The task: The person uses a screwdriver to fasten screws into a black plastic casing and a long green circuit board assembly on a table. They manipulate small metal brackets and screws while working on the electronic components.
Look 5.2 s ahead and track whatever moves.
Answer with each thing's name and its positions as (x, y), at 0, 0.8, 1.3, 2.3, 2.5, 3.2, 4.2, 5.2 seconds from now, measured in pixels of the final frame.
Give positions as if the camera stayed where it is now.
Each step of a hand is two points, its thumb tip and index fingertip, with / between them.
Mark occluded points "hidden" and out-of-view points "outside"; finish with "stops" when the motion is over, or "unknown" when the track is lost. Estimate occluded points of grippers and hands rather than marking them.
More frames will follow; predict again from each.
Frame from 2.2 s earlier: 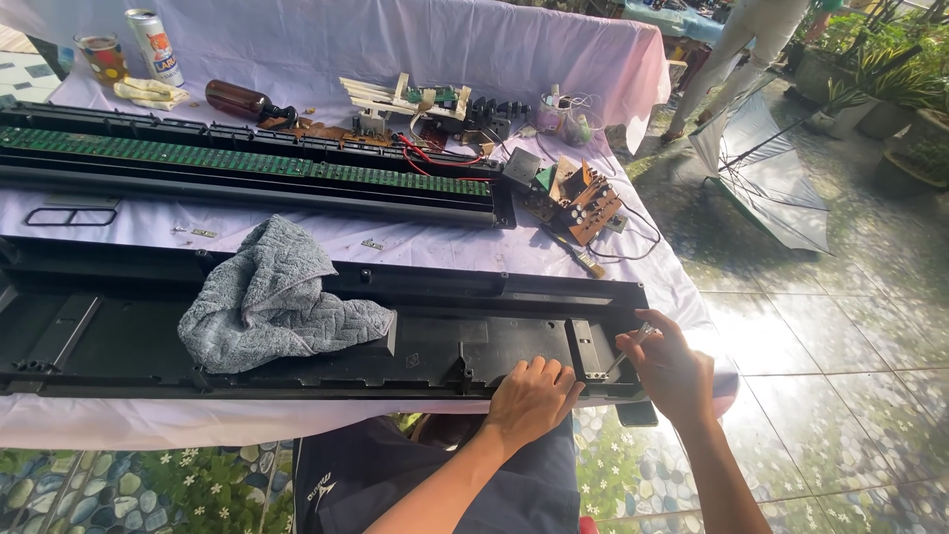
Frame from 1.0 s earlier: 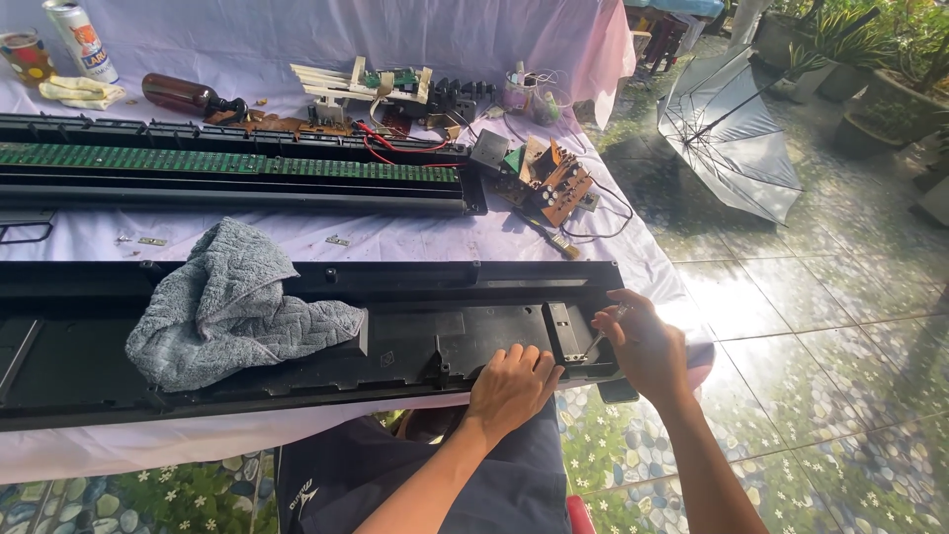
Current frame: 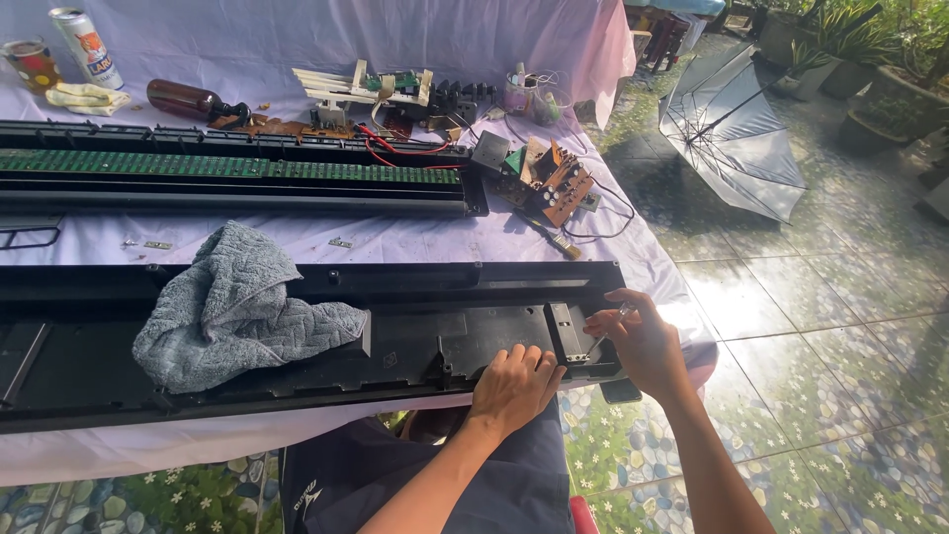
small clear-handled screwdriver: (608, 331) (465, 274) (309, 301) (555, 100) (605, 59) (359, 231) (354, 222) (350, 261)
grey quilted cloth: (237, 314) (237, 314) (217, 308) (517, 96) (524, 118) (487, 150) stops
small metal bracket: (341, 243) (341, 243) (341, 243) (341, 243) (341, 243) (341, 243) (342, 237) (320, 296)
left hand: (561, 371)/(546, 361) (548, 408)/(543, 400) (358, 406)/(352, 409) (207, 362)/(213, 368) (221, 346)/(227, 361) (207, 322)/(224, 342) (192, 323)/(209, 343) (270, 297)/(258, 276)
right hand: (601, 322)/(606, 299) (450, 288)/(444, 259) (282, 326)/(272, 291) (582, 20)/(594, 38) (578, 46)/(585, 63) (348, 239)/(359, 236) (349, 236)/(348, 232) (322, 286)/(320, 273)

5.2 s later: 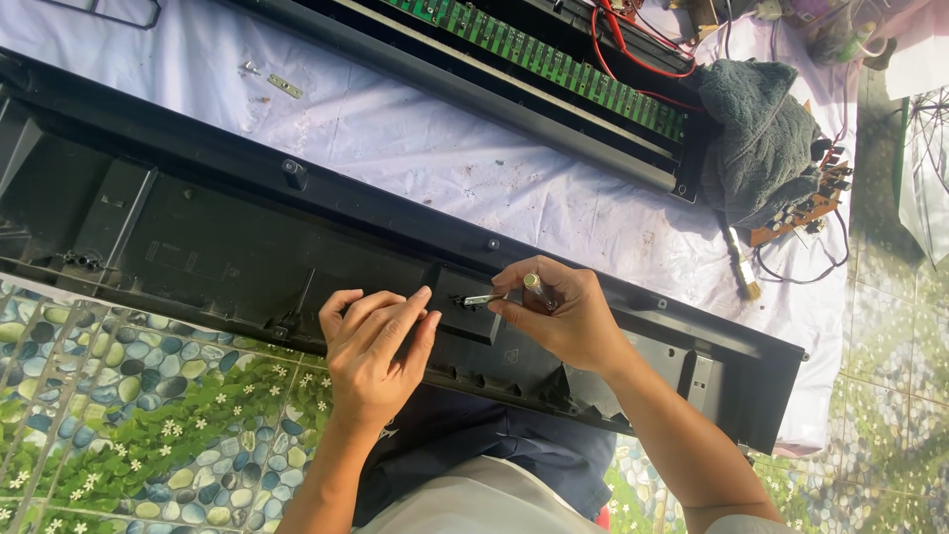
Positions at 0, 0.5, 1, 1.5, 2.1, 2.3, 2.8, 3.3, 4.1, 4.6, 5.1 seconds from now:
small clear-handled screwdriver: (537, 289) (506, 318) (510, 332) (502, 330) (502, 318) (501, 319) (503, 305) (518, 289) (519, 156) (527, 211) (498, 314)
tiny screw: (498, 162) (498, 162) (498, 162) (498, 162) (498, 162) (498, 162) (498, 162) (498, 162) (500, 162) (504, 212) (476, 306)
left hand: (434, 311)/(432, 290) (432, 303)/(435, 288) (434, 313)/(442, 296) (447, 314)/(452, 295) (450, 321)/(463, 300) stops
right hand: (492, 305)/(495, 287) (488, 311)/(481, 305) (490, 324)/(476, 319) (480, 323)/(469, 310) (480, 321)/(475, 303) (478, 320)/(475, 304) (478, 315)/(477, 303) (485, 304)/(488, 287) (509, 166)/(510, 153) (507, 221)/(504, 208) (485, 318)/(481, 305)

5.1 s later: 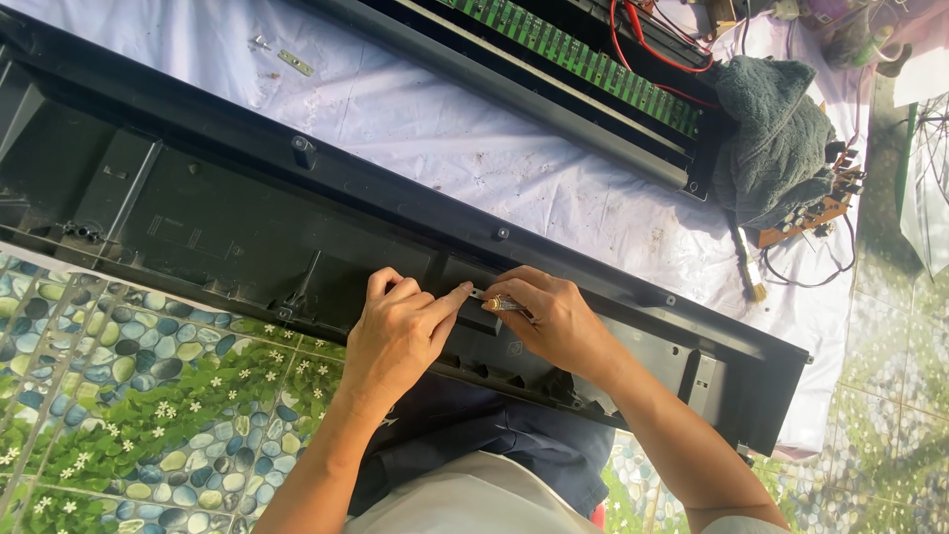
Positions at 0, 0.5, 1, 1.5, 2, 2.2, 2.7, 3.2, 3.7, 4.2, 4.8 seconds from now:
right hand: (492, 307)/(488, 294) (487, 302)/(480, 290) (482, 295)/(482, 291) (481, 306)/(495, 294) (488, 301)/(507, 310) (486, 302)/(486, 294) (487, 302)/(487, 295) (478, 298)/(504, 302) (482, 298)/(500, 296) (482, 297)/(502, 298) (485, 305)/(486, 293)

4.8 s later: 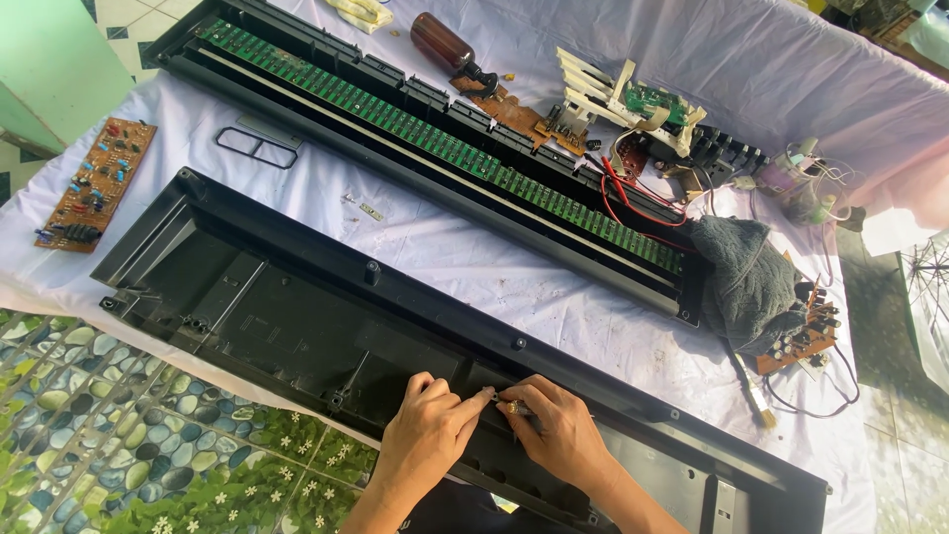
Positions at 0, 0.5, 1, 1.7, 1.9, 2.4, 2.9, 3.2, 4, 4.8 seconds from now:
small clear-handled screwdriver: (517, 408) (592, 386) (598, 381) (561, 392) (554, 390) (549, 388) (548, 388) (540, 392) (534, 384) (538, 391)
right hand: (502, 408)/(503, 396) (579, 382)/(566, 379) (587, 391)/(603, 357) (550, 398)/(566, 363) (543, 395)/(558, 359) (536, 391)/(549, 358) (534, 390)/(547, 357) (527, 395)/(526, 375) (521, 386)/(513, 350) (525, 397)/(522, 349)

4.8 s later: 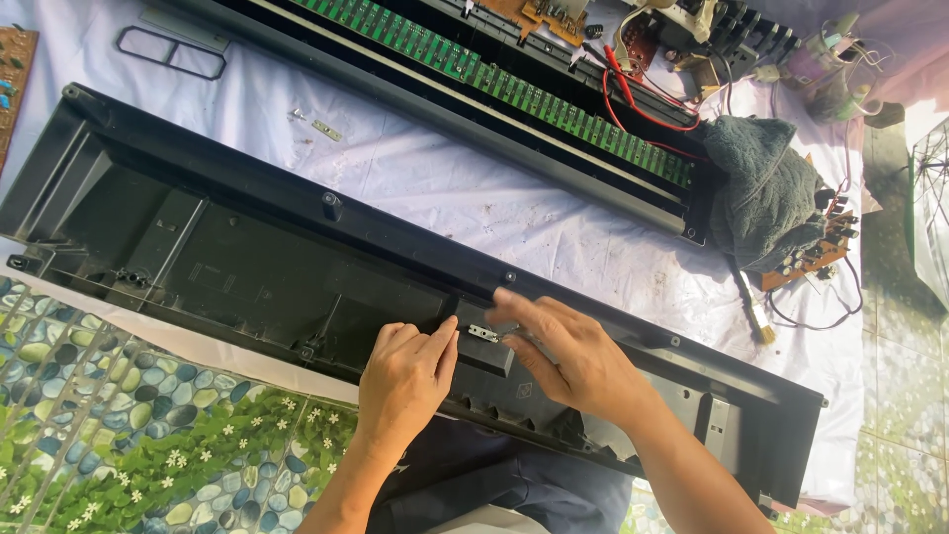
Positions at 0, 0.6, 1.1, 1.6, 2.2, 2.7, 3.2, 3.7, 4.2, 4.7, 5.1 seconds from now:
small clear-handled screwdriver: (523, 338) (518, 334) (516, 335) (513, 335) (507, 339) (510, 331) (511, 338) (513, 332) (521, 336) (609, 272) hidden
right hand: (509, 343)/(503, 293) (502, 343)/(502, 286) (503, 342)/(495, 303) (498, 336)/(501, 299) (487, 344)/(490, 314) (503, 341)/(497, 294) (495, 346)/(494, 320) (498, 338)/(504, 312) (506, 338)/(511, 308) (617, 265)/(633, 223) (549, 204)/(571, 157)

